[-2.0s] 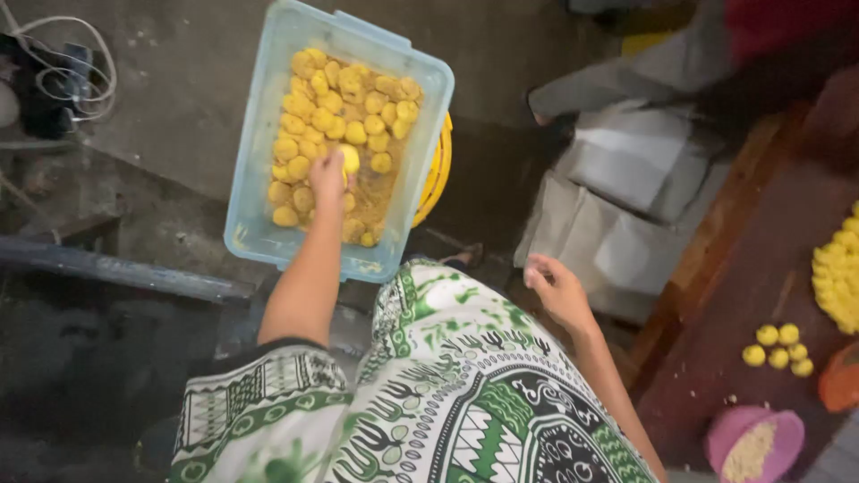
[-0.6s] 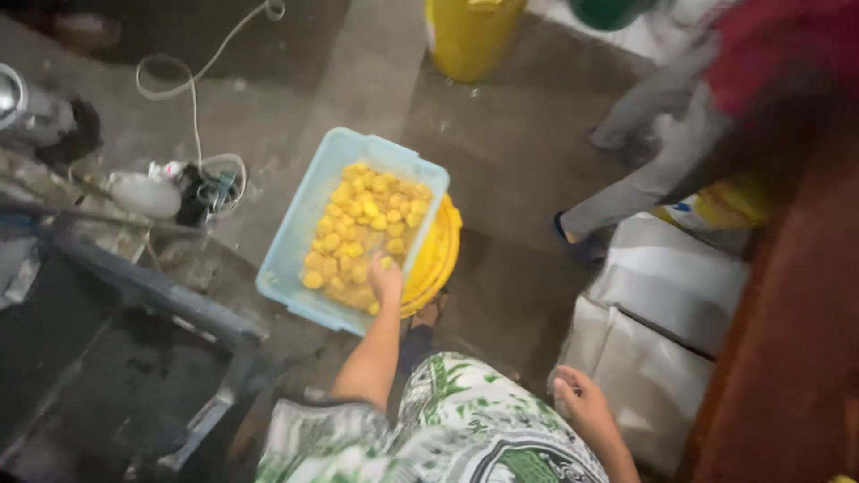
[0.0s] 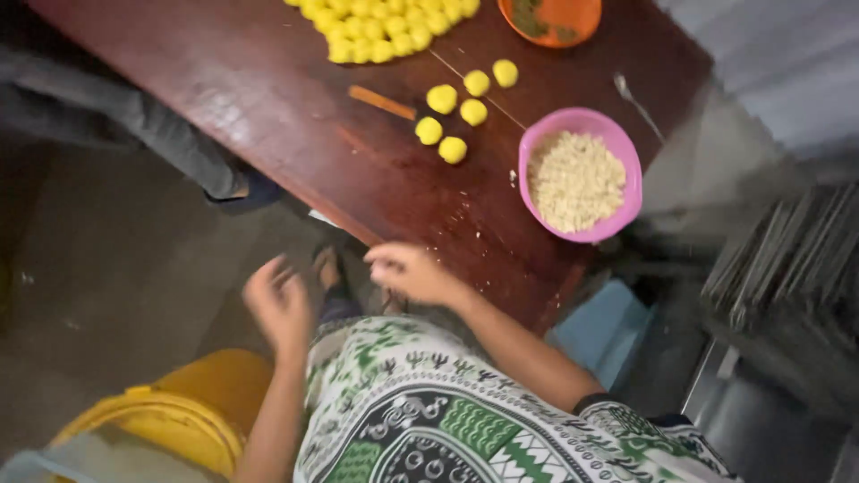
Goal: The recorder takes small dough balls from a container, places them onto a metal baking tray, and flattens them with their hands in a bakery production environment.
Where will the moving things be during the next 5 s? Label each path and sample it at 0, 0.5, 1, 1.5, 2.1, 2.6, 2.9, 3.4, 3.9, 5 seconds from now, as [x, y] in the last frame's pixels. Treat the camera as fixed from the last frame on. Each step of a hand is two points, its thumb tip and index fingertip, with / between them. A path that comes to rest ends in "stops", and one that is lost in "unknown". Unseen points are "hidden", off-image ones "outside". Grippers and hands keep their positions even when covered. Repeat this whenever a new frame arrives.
yellow dough ball: [428, 130] [513, 150] [436, 207] [344, 275] outside outside outside outside outside hidden
yellow dough ball: [452, 149] [529, 163] [491, 190] [448, 221] [310, 376] [261, 438] [232, 460] outside outside hidden
yellow dough ball: [442, 98] [442, 98] [543, 148] [330, 257] outside outside outside outside outside hidden
yellow dough ball: [472, 111] [472, 111] [558, 156] [419, 209] [270, 398] [213, 456] [192, 481] outside outside hidden
left hand: [291, 279]/[276, 262] [519, 154]/[516, 138] [535, 151]/[528, 141] [336, 244]/[342, 232] outside outside outside outside outside [453, 190]/[455, 170]
right hand: [376, 273]/[370, 259] [520, 168]/[536, 164] [548, 160]/[553, 163] [432, 191]/[425, 190] [281, 372]/[277, 367] [236, 424]/[237, 413] [212, 456]/[214, 447] outside outside [521, 157]/[515, 144]

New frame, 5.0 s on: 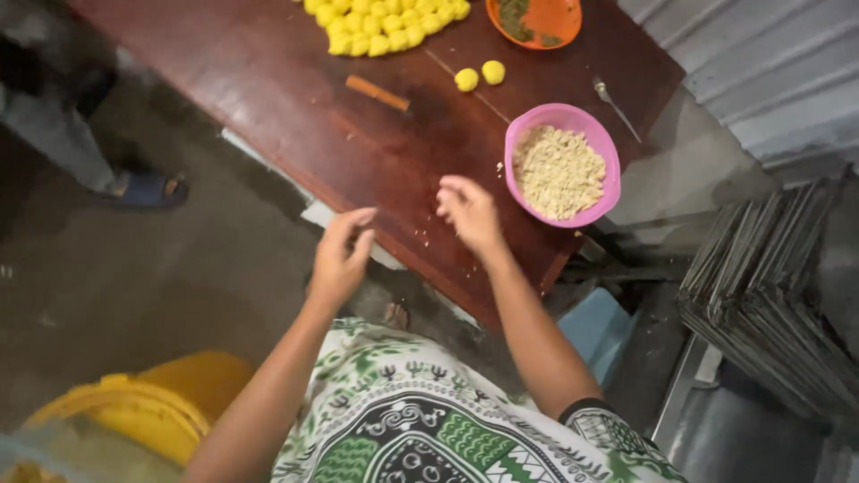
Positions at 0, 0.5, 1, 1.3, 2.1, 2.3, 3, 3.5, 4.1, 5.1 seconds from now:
yellow dough ball: [466, 79] [498, 137] [520, 107] [454, 129] [285, 429] [233, 441] hidden hidden hidden hidden
yellow dough ball: [493, 71] [518, 128] [523, 77] [495, 63] [285, 347] [188, 393] hidden hidden hidden hidden
left hand: [366, 232]/[367, 214] [506, 119]/[494, 117] [500, 105]/[494, 96] [410, 135]/[421, 126] outside outside outside outside outside outside
right hand: [442, 199]/[438, 187] [535, 108]/[531, 104] [507, 69]/[512, 70] [468, 69]/[462, 60] [190, 459]/[178, 454] outside [237, 433]/[239, 423] [245, 427]/[245, 419] [256, 425]/[257, 415] [246, 433]/[248, 420]

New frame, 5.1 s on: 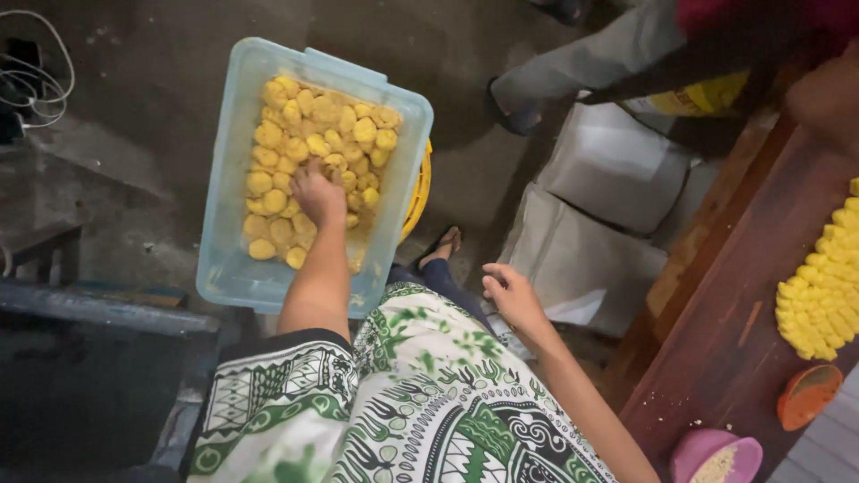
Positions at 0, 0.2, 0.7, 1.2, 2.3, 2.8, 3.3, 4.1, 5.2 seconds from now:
crumb-coated yellow dough ball: hidden hidden hidden hidden [545, 270] [647, 370] [647, 394] [624, 412] [618, 410]
left hand: [338, 173]/[317, 159] [338, 165]/[334, 158] [334, 170]/[345, 157] [337, 170]/[336, 142] [518, 279]/[544, 239] [630, 372]/[649, 348] [636, 391]/[667, 390] [613, 420]/[622, 421] [601, 404]/[614, 412]
right hand: [485, 280]/[484, 269] [482, 280]/[482, 268] [482, 279]/[483, 266] [480, 277]/[480, 266] [550, 300]/[567, 265] [658, 393]/[668, 375] [647, 398]/[651, 383] [605, 417]/[616, 413] [607, 417]/[614, 416]

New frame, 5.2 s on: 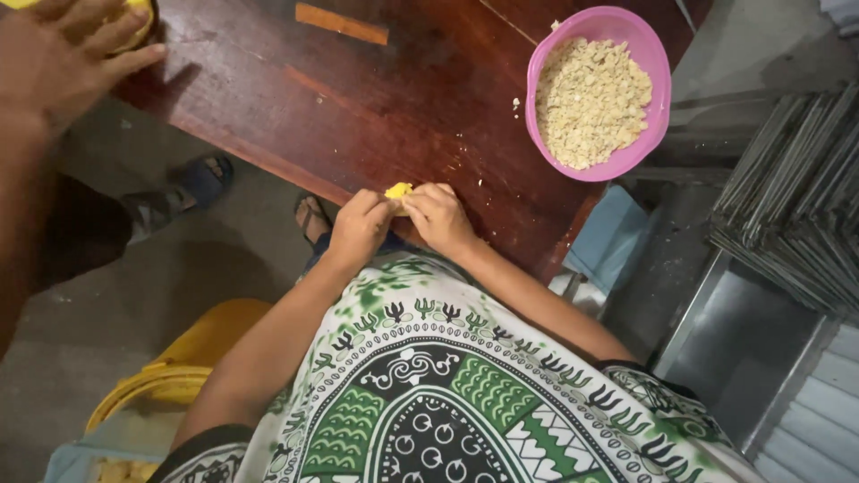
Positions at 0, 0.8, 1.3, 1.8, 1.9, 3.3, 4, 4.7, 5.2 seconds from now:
crumb-coated yellow dough ball: [399, 193] [396, 201] [401, 197] [410, 180] [412, 179] [307, 313] [333, 467] hidden hidden
left hand: [390, 216]/[396, 204] [389, 207]/[394, 190] [394, 200]/[395, 192] [394, 198]/[405, 183] [398, 195]/[407, 185] [315, 316]/[303, 312] [330, 468]/[327, 473] [318, 438]/[321, 435] [325, 394]/[349, 391]
right hand: [408, 207]/[406, 199] [409, 209]/[406, 186] [409, 203]/[409, 197] [414, 197]/[416, 182] [416, 193]/[415, 184] [402, 213]/[391, 208] [347, 298]/[339, 292] [328, 337]/[327, 326] [334, 347]/[330, 336]

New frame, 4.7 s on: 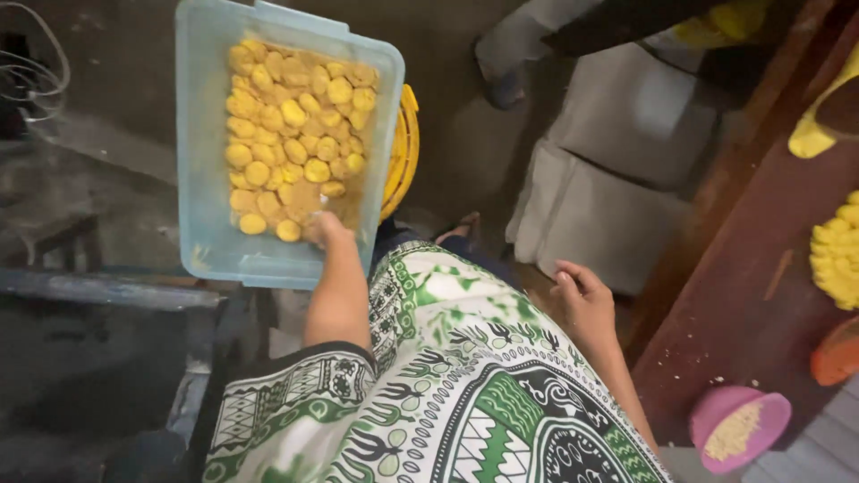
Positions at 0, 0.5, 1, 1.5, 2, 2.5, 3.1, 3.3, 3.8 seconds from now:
left hand: [315, 204]/[315, 204] [354, 199]/[352, 221] [370, 178]/[365, 179] [321, 186]/[325, 188] [314, 205]/[316, 199] [289, 204]/[267, 206] [308, 157]/[287, 141] [361, 143]/[350, 119] [452, 174]/[445, 168]
right hand: [562, 277]/[559, 267] [549, 282]/[548, 270] [550, 280]/[551, 268] [543, 283]/[543, 273] [546, 287]/[548, 275] [549, 286]/[549, 274] [548, 291]/[549, 280] [551, 291]/[552, 281] [545, 277]/[544, 266]

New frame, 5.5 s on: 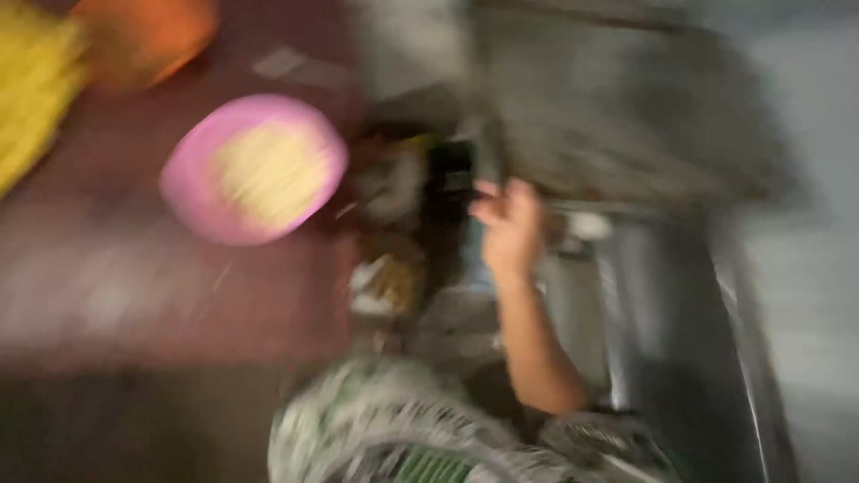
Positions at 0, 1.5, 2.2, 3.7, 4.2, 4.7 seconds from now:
metal baking tray: [624, 107] outside outside [56, 293] stops
left hand: [276, 454]/[266, 456] outside [317, 476]/[318, 471] outside outside outside
right hand: [525, 187]/[512, 194] outside [168, 400]/[184, 413] outside outside outside

